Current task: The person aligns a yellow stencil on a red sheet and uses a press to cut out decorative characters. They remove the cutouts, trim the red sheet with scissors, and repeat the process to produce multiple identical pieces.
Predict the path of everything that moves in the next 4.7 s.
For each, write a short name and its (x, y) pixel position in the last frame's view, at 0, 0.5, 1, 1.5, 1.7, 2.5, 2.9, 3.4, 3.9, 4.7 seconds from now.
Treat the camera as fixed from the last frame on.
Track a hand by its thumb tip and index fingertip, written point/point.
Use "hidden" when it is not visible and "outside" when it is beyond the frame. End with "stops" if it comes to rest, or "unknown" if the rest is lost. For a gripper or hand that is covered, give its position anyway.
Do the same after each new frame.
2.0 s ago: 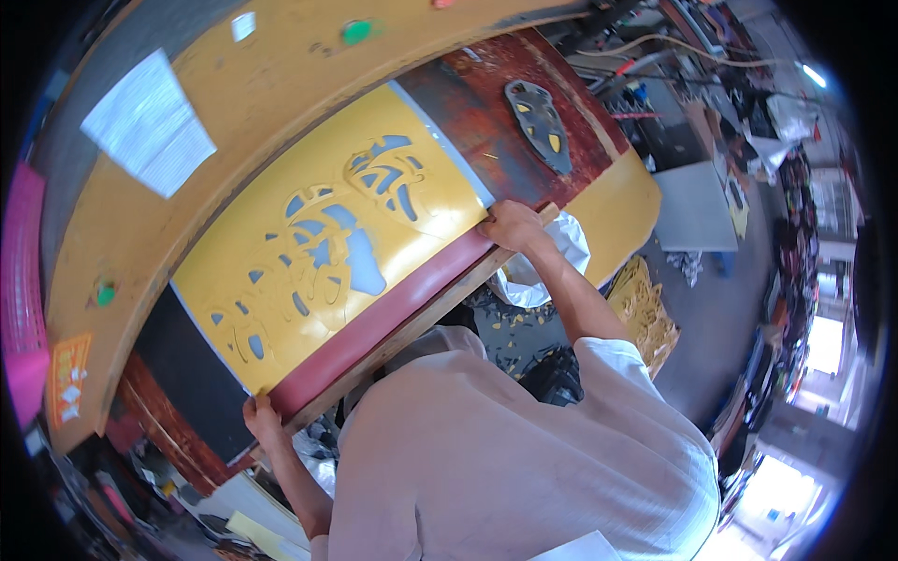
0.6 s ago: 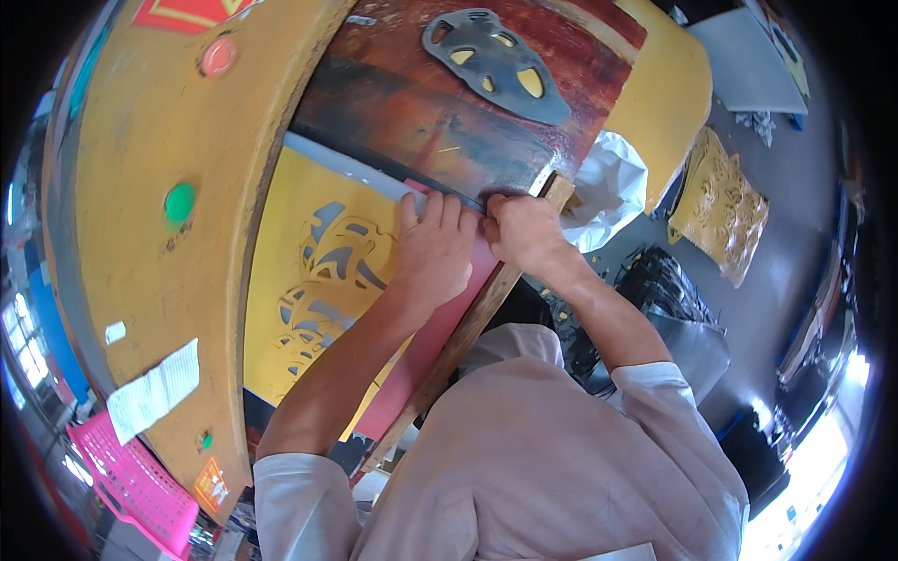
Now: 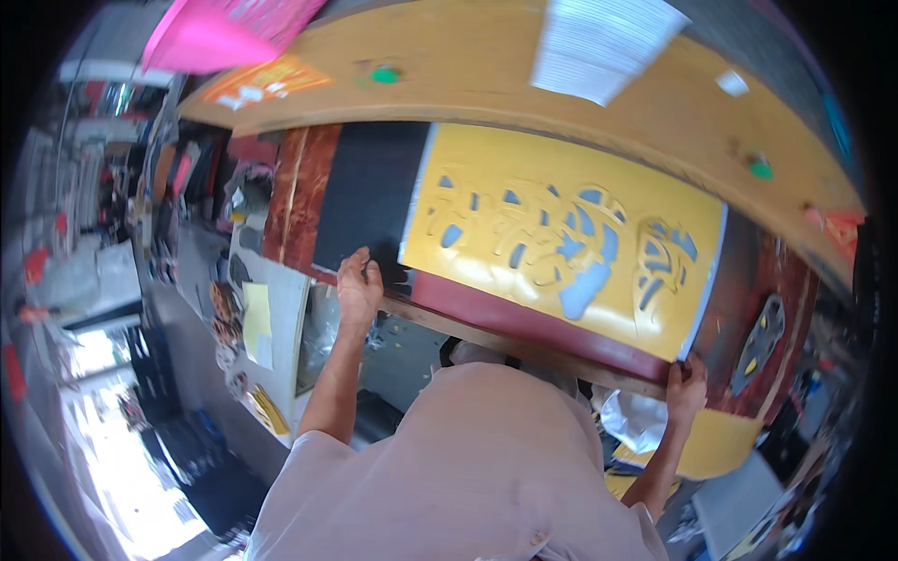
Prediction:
large yellow sheet: (568, 231) (570, 225) (575, 234) (576, 238) (580, 236) (568, 229) (572, 235) (575, 235) (572, 234) (562, 269)
left hand: (380, 260)/(372, 247) (423, 271)/(424, 258) (400, 261)/(398, 251) (409, 283)/(402, 254) (407, 276)/(398, 248) (413, 285)/(404, 261) (459, 275)/(440, 239) (447, 260)/(420, 241) (430, 227)/(415, 230) (406, 309)/(400, 296)
right hand: (680, 367)/(689, 354) (685, 359)/(692, 355) (687, 361)/(691, 352) (691, 352)/(694, 334) (684, 357)/(687, 337) (697, 358)/(698, 341) (692, 343)/(709, 316) (680, 333)/(704, 324) (688, 322)/(687, 331) (658, 406)/(660, 404)

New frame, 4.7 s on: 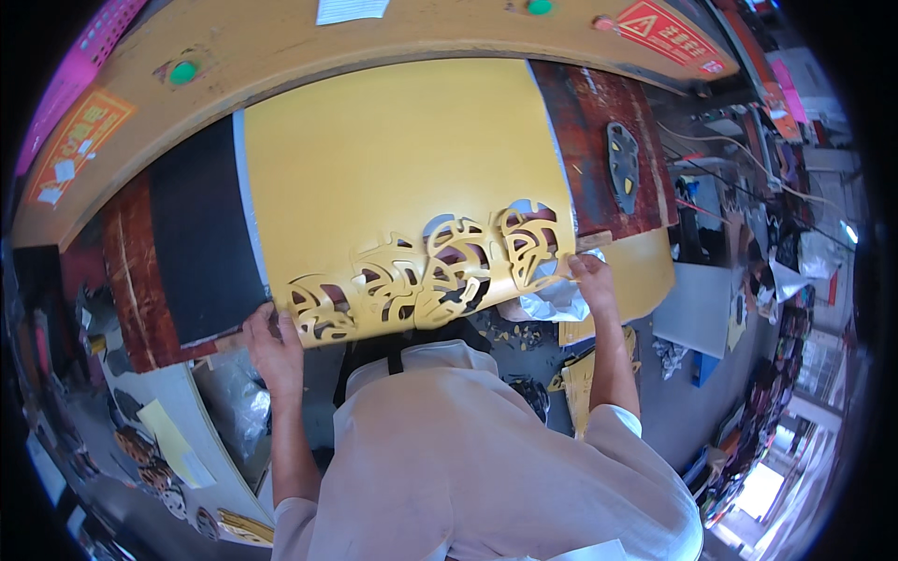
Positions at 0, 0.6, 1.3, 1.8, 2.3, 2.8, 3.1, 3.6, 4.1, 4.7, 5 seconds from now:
large yellow sheet: (407, 189) (410, 191) (412, 181) (413, 181) (417, 182) (405, 184) (409, 194) (411, 194) (407, 187) (403, 176) (389, 177)
grey metal cutting die: (622, 167) (622, 167) (622, 167) (622, 167) (622, 167) (622, 167) (622, 167) (622, 167) (622, 167) (623, 149) (603, 137)
left hand: (285, 317)/(272, 308) (297, 292)/(282, 274) (472, 245)/(450, 226) (448, 225)/(444, 227) (441, 258)/(432, 252) (304, 329)/(293, 325) (298, 332)/(306, 335) (274, 318)/(274, 325) (267, 276)/(267, 292) (270, 270)/(256, 265) (284, 260)/(261, 263)
right hand: (572, 259)/(571, 259) (557, 263)/(556, 264) (543, 260)/(533, 260) (563, 258)/(566, 264) (517, 288)/(519, 290) (566, 250)/(565, 248) (568, 242)/(565, 245) (581, 234)/(588, 233) (557, 206)/(560, 216) (605, 161)/(628, 143) (588, 150)/(598, 130)

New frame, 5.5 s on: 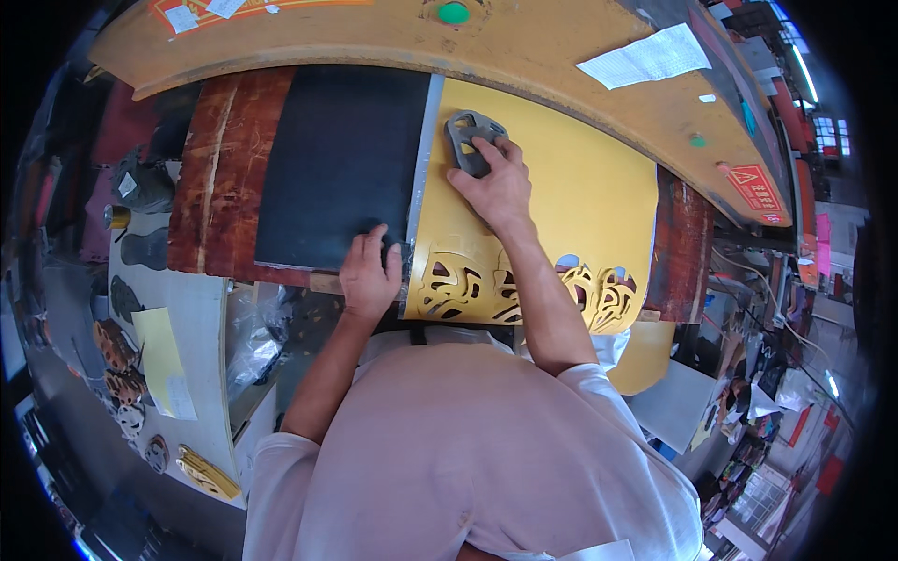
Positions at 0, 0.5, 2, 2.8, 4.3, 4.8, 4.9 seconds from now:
large yellow sheet: (547, 203) (547, 203) (533, 162) (538, 161) (539, 176) stops
red-brown wooden sliding board: (463, 189) (456, 202) (491, 163) (493, 158) (603, 203) stops
left hand: (395, 248)/(383, 226) (401, 251)/(400, 235) (410, 113)/(404, 116) (398, 129)/(393, 126) (565, 185)/(541, 175) (550, 188)/(528, 182) (540, 190)/(519, 185)
right hand: (456, 175)/(478, 144) (446, 186)/(473, 156) (606, 159)/(608, 153) (582, 189)/(583, 179) (772, 248)/(769, 246) stops

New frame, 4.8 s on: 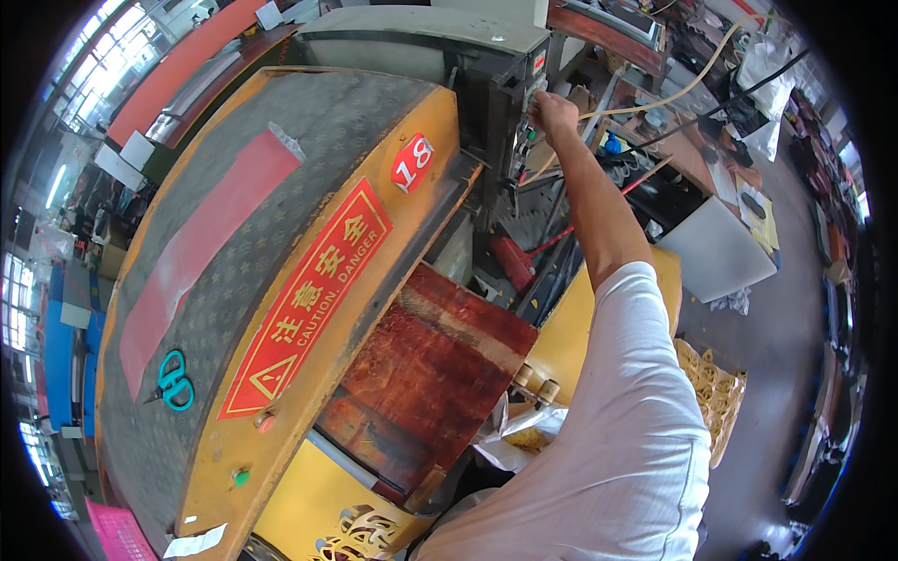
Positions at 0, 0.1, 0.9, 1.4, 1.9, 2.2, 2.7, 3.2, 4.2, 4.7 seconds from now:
large yellow sheet: (320, 508) (320, 508) (320, 508) (320, 508) (337, 531) (338, 537) outside (338, 544) (340, 537) (346, 532)
grey metal cutting die: hidden hidden (275, 554) (275, 554) outside outside (319, 553) stops
red-brown wooden sliding board: (386, 418) (386, 418) (337, 508) (314, 534) (328, 552) stops
left hand: (341, 494)/(337, 495) (340, 501)/(337, 501) outside outside outside outside outside (283, 556)/(294, 556) (274, 549)/(285, 548) (274, 554)/(272, 554)
right hand: (534, 90)/(533, 94) (536, 91)/(534, 96) (395, 434)/(389, 423) (319, 556)/(311, 544) outside outside/(299, 556) outside/(315, 544) outside/(301, 558) (291, 560)/(296, 553) outside

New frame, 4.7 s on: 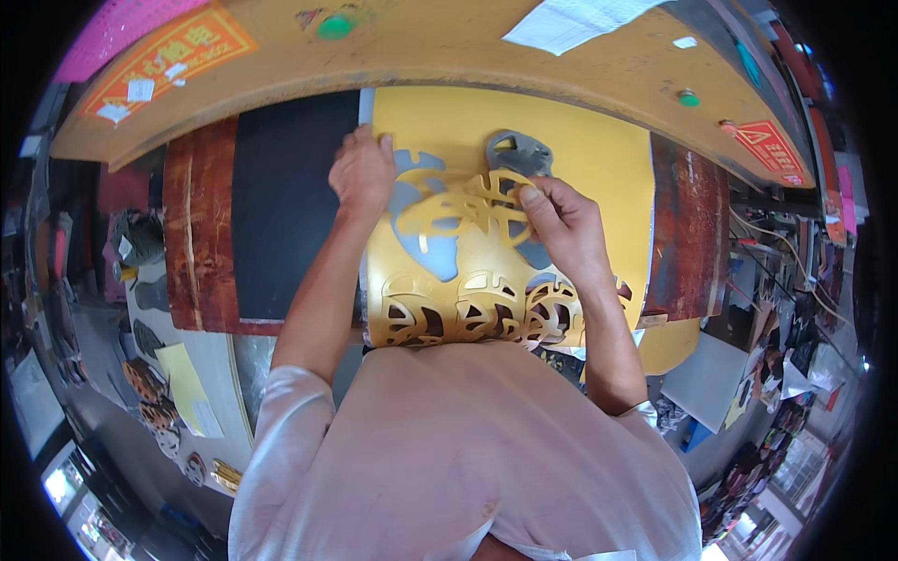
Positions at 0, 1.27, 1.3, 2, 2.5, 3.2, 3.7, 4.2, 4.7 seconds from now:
large yellow sheet: (512, 217) (512, 217) (512, 217) (512, 217) (512, 217) (512, 217) (507, 140) (501, 154) (511, 209)
grey metal cutting die: (521, 175) (521, 175) (521, 175) (521, 172) (499, 187) (498, 134) stops
yellow cut-out piece: (470, 213) (299, 276) (281, 265) (216, 262) stops
red-brown wooden sliding board: (456, 213) (456, 213) (456, 213) (456, 213) (464, 213) (473, 181) (479, 147) (472, 155) (473, 184)
left hand: (394, 137)/(375, 137) (277, 239)/(295, 236) (258, 236)/(275, 231) (462, 216)/(460, 185) (400, 280)/(380, 297) (368, 226)/(364, 225) (359, 135)/(354, 135) (360, 141)/(355, 140) (369, 191)/(374, 195)
right hand: (524, 193)/(517, 192) (451, 212)/(447, 224) (457, 213)/(453, 224) (509, 219)/(527, 178) (494, 238)/(506, 200) (599, 187)/(597, 180) (633, 137)/(644, 128) (587, 158)/(589, 156) (562, 196)/(577, 173)

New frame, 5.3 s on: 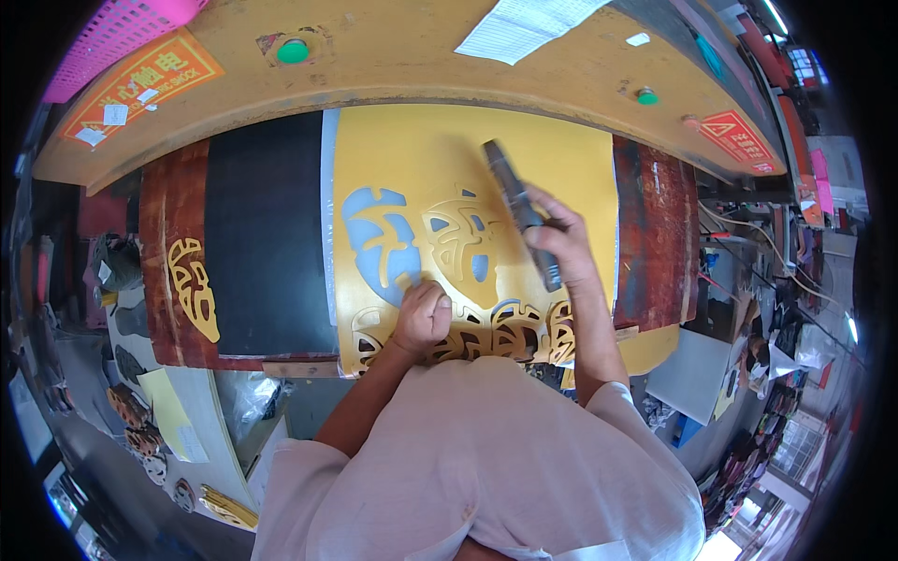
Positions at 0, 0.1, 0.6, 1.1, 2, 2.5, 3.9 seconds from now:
grey metal cutting die: (522, 213) (572, 207) (591, 233) (599, 234) stops
left hand: (444, 295)/(440, 302) (445, 294)/(441, 302) (412, 220)/(409, 230) (391, 198)/(401, 216) (405, 202)/(412, 219) (424, 191)/(424, 209) (427, 195)/(432, 206)
right hand: (532, 235)/(528, 190) (582, 228)/(578, 186) (562, 255)/(578, 232) (431, 223)/(440, 192) (434, 203)/(437, 204) (463, 205)/(460, 197) (430, 187)/(441, 199)

